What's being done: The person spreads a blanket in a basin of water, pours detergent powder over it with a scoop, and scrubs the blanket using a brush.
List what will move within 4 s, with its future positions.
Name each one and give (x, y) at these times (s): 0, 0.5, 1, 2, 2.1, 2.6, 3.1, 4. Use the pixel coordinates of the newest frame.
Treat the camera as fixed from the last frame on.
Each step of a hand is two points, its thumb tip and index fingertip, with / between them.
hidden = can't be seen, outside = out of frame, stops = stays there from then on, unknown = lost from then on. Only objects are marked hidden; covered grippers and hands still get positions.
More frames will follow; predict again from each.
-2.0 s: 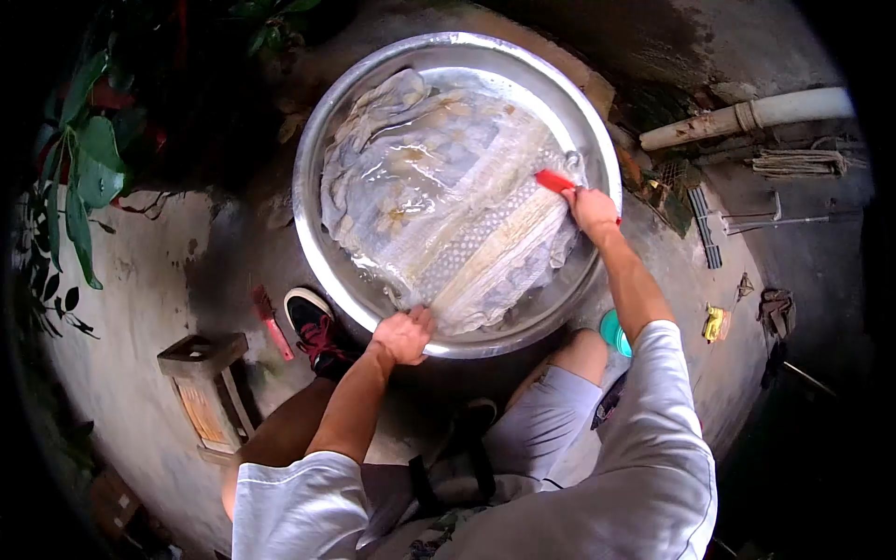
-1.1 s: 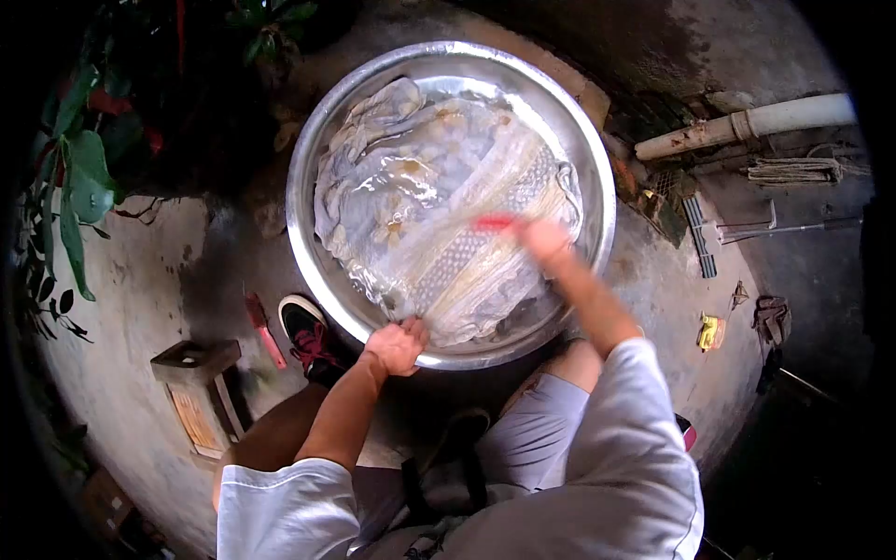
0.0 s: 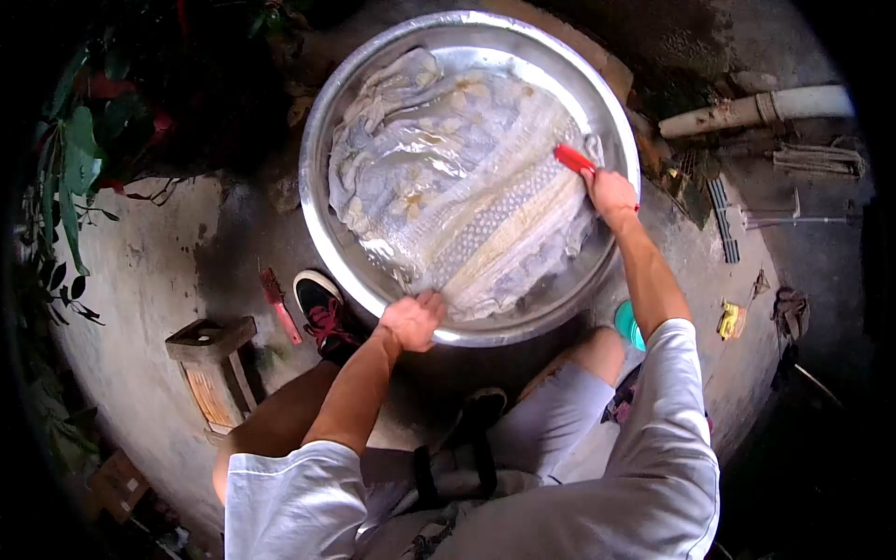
red scrub brush: (584, 167) (588, 171) (574, 194) (530, 188) (458, 268) (463, 258) (455, 256) (497, 224)
right hand: (582, 168)/(596, 183) (586, 176)/(600, 192) (572, 203)/(585, 227) (538, 192)/(544, 214) (476, 251)/(489, 256) (485, 238)/(494, 238) (472, 238)/(486, 243) (507, 226)/(520, 239)

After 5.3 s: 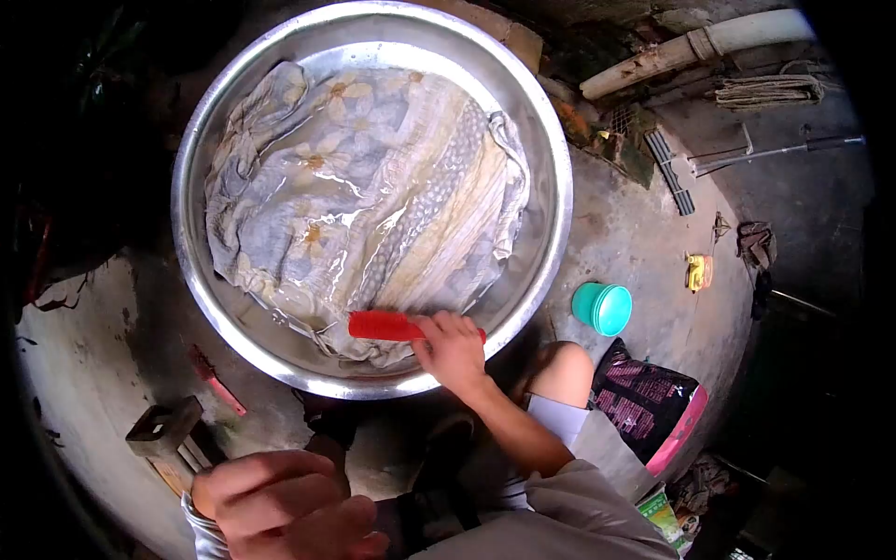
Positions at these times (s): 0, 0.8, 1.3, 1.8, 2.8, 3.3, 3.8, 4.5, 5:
red scrub brush: (403, 328) (403, 326) (401, 326) (398, 327) (383, 357) (364, 306) (365, 307) (468, 117) (485, 111)
pale floral blanket: (367, 204) (367, 204) (367, 204) (367, 204) (358, 206) (357, 205) (350, 199) stops
left hand: (394, 547)/(376, 543) outside/(344, 555) outside outside (278, 303)/(280, 297) (386, 372)/(374, 333) (390, 379)/(371, 347) (391, 385)/(370, 353) (390, 385)/(367, 354)
right hand: (417, 340)/(418, 320) (418, 337)/(417, 319) (416, 338)/(414, 320) (415, 342)/(415, 325) (414, 370)/(410, 357) (373, 314)/(384, 303) (374, 317)/(380, 299) (466, 126)/(489, 134) (482, 122)/(505, 135)

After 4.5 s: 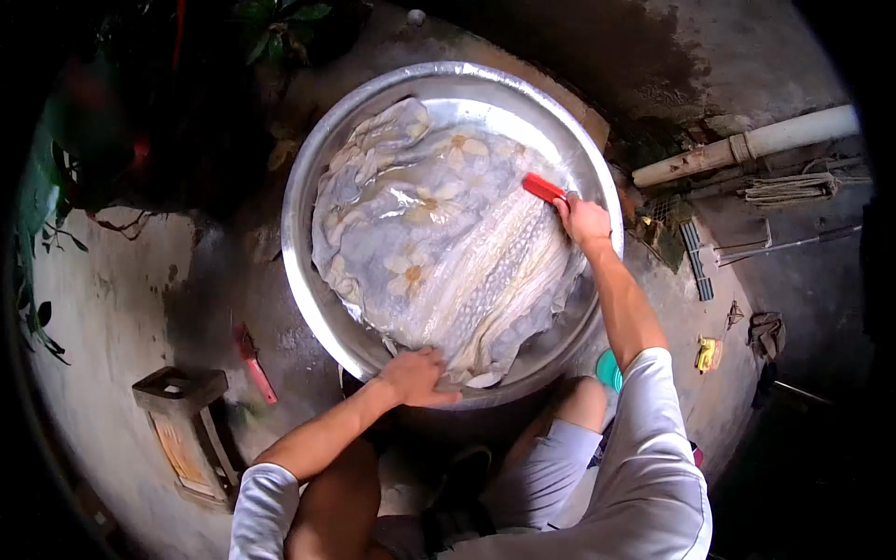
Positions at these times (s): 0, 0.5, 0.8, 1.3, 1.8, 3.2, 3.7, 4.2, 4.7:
red scrub brush: (554, 195) (567, 192) (485, 277) (510, 262) (570, 221) (559, 241) (555, 221) (565, 220) (578, 208)
left hand: (457, 400)/(437, 372) (455, 400)/(433, 372) (440, 416)/(435, 379) (437, 408)/(437, 384) (436, 407)/(439, 385) (439, 407)/(439, 382) (440, 407)/(440, 385) (443, 399)/(441, 384) (442, 408)/(440, 384)
right hand: (553, 202)/(566, 211) (565, 201)/(577, 214) (477, 314)/(484, 308) (512, 268)/(522, 274) (570, 224)/(577, 238) (559, 247)/(566, 258) (562, 228)/(562, 247) (568, 229)/(574, 242) (580, 213)/(588, 235)

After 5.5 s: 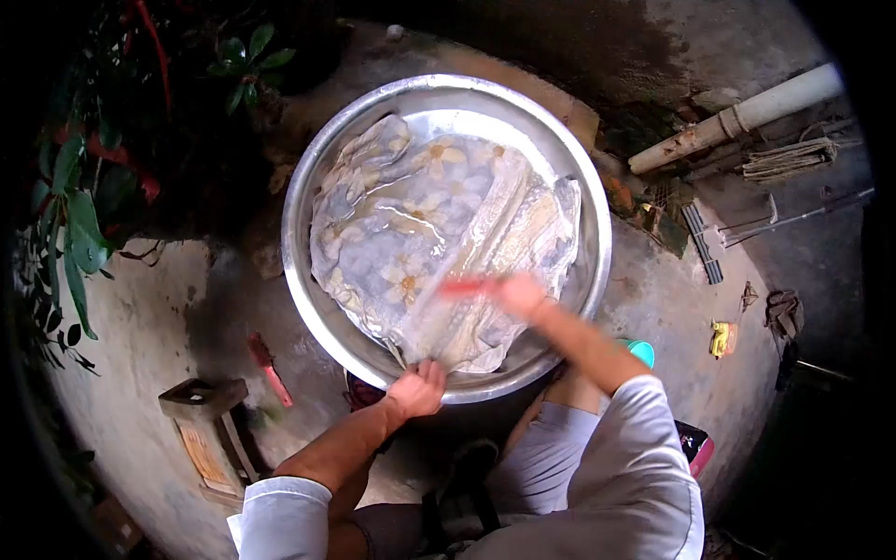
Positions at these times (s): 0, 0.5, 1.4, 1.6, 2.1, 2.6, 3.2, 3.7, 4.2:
red scrub brush: (476, 287) (488, 271) (480, 268) (536, 181) (539, 185) (515, 205) (457, 296) (436, 332) (434, 309)
right hand: (488, 287)/(496, 283) (498, 275)/(513, 269) (493, 274)/(505, 271) (540, 184)/(553, 202) (545, 191)/(554, 207) (524, 209)/(534, 225) (469, 298)/(478, 298) (452, 312)/(464, 305) (441, 308)/(457, 303)

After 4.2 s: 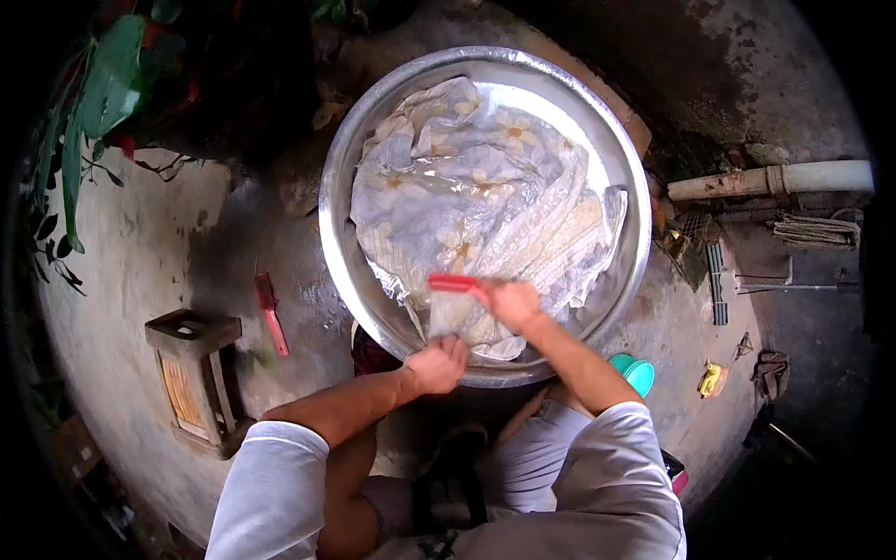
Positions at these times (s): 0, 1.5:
red scrub brush: (468, 284) (542, 249)
right hand: (477, 285)/(491, 283) (545, 254)/(556, 261)

